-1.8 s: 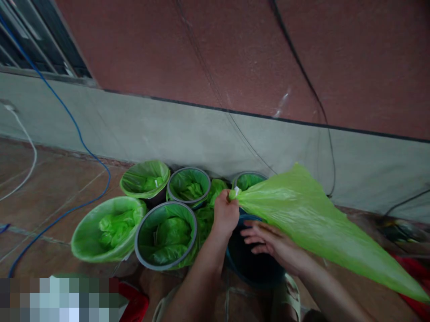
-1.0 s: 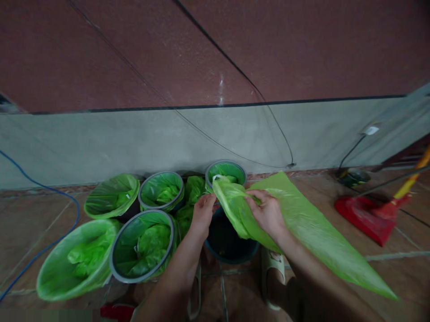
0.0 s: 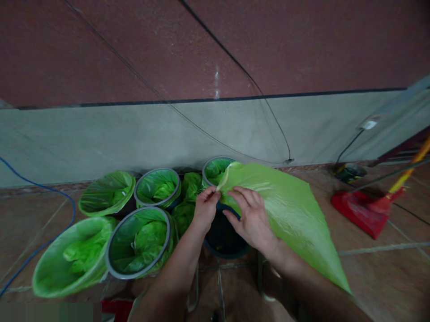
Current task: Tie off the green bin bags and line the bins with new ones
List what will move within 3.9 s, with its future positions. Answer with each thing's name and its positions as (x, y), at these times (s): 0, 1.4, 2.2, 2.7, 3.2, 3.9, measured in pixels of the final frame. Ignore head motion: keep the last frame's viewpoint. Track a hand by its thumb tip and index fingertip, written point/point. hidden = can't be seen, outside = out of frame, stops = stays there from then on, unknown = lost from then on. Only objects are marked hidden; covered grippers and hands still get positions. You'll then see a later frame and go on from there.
green plastic bin bag: (289, 213) (257, 235) (256, 222) (252, 232) (247, 250) (226, 222)
left hand: (222, 192)/(223, 195) (234, 202)/(234, 201) (213, 191)/(207, 203) (208, 195)/(208, 204) (220, 201)/(224, 206) (174, 185)/(181, 181)
right hand: (232, 207)/(229, 192) (249, 187)/(248, 191) (270, 177)/(272, 182) (274, 180)/(278, 172) (246, 203)/(241, 203) (274, 173)/(275, 177)

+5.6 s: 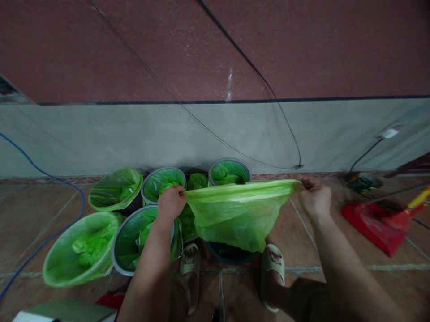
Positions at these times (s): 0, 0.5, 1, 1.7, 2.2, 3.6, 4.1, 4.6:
green plastic bin bag: (239, 213) (240, 211) (240, 213) (240, 193) (225, 220) outside outside (200, 308)
left hand: (182, 195)/(185, 194) (196, 193)/(197, 186) (186, 191)/(187, 181) (158, 165)/(162, 158) (144, 207)/(146, 198) outside outside/(102, 297) outside/(67, 293)
right hand: (295, 183)/(294, 178) (298, 183)/(298, 180) (299, 182)/(300, 179) (341, 159)/(338, 155) (277, 294)/(263, 285) unknown

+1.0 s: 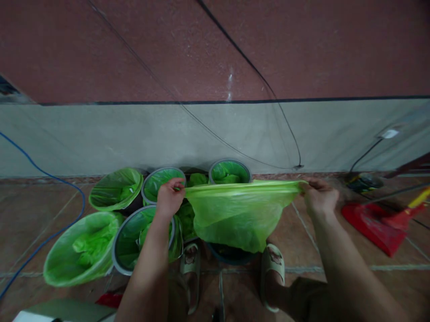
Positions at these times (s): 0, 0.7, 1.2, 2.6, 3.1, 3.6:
green plastic bin bag: (241, 213) (241, 193) (226, 219) outside outside (201, 307)
left hand: (187, 191)/(188, 181) (159, 165)/(163, 158) (144, 207)/(147, 197) outside/(129, 321) outside/(103, 296) outside/(69, 292)
right hand: (299, 182)/(300, 179) (341, 159)/(339, 156) (277, 293)/(263, 284) unknown

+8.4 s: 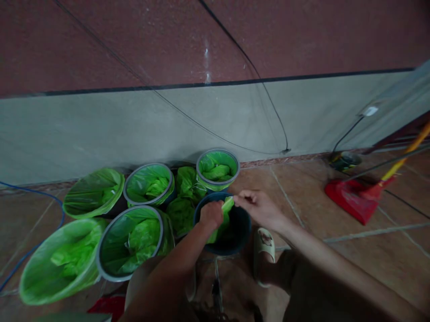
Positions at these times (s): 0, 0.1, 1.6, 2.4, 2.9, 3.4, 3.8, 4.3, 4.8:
green plastic bin bag: (222, 219) (224, 218) hidden (226, 222) (233, 231) (233, 233) (233, 232) (234, 237) (232, 231)
right hand: (234, 203)/(237, 214) (234, 193)/(237, 203) unknown

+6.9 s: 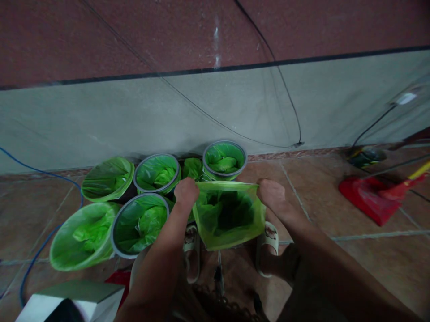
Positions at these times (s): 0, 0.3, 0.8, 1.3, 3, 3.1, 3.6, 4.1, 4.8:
green plastic bin bag: (228, 213) (229, 211) (223, 222) (224, 225) (237, 214) (238, 218) (239, 220) (238, 215) (240, 216)
left hand: (193, 187)/(193, 187) (205, 198)/(201, 183) (221, 198)/(224, 197) (216, 191)/(219, 190) (201, 196)/(201, 196) (205, 198)/(205, 198) (212, 206)/(212, 201) (207, 195)/(209, 195) (211, 193)/(213, 193)

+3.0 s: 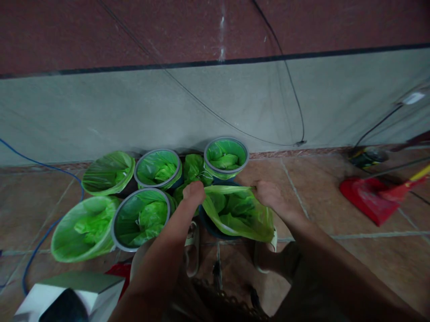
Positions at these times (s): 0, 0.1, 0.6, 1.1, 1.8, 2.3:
left hand: (202, 192)/(201, 192) (206, 194)/(205, 195) (213, 203)/(212, 198) (208, 191)/(209, 191) (212, 189)/(214, 190) (211, 190)/(213, 190)
right hand: (253, 192)/(252, 194) (250, 196)/(250, 193) (245, 188)/(244, 192) (251, 189)/(254, 193) (244, 191)/(246, 187) (248, 184)/(246, 188)

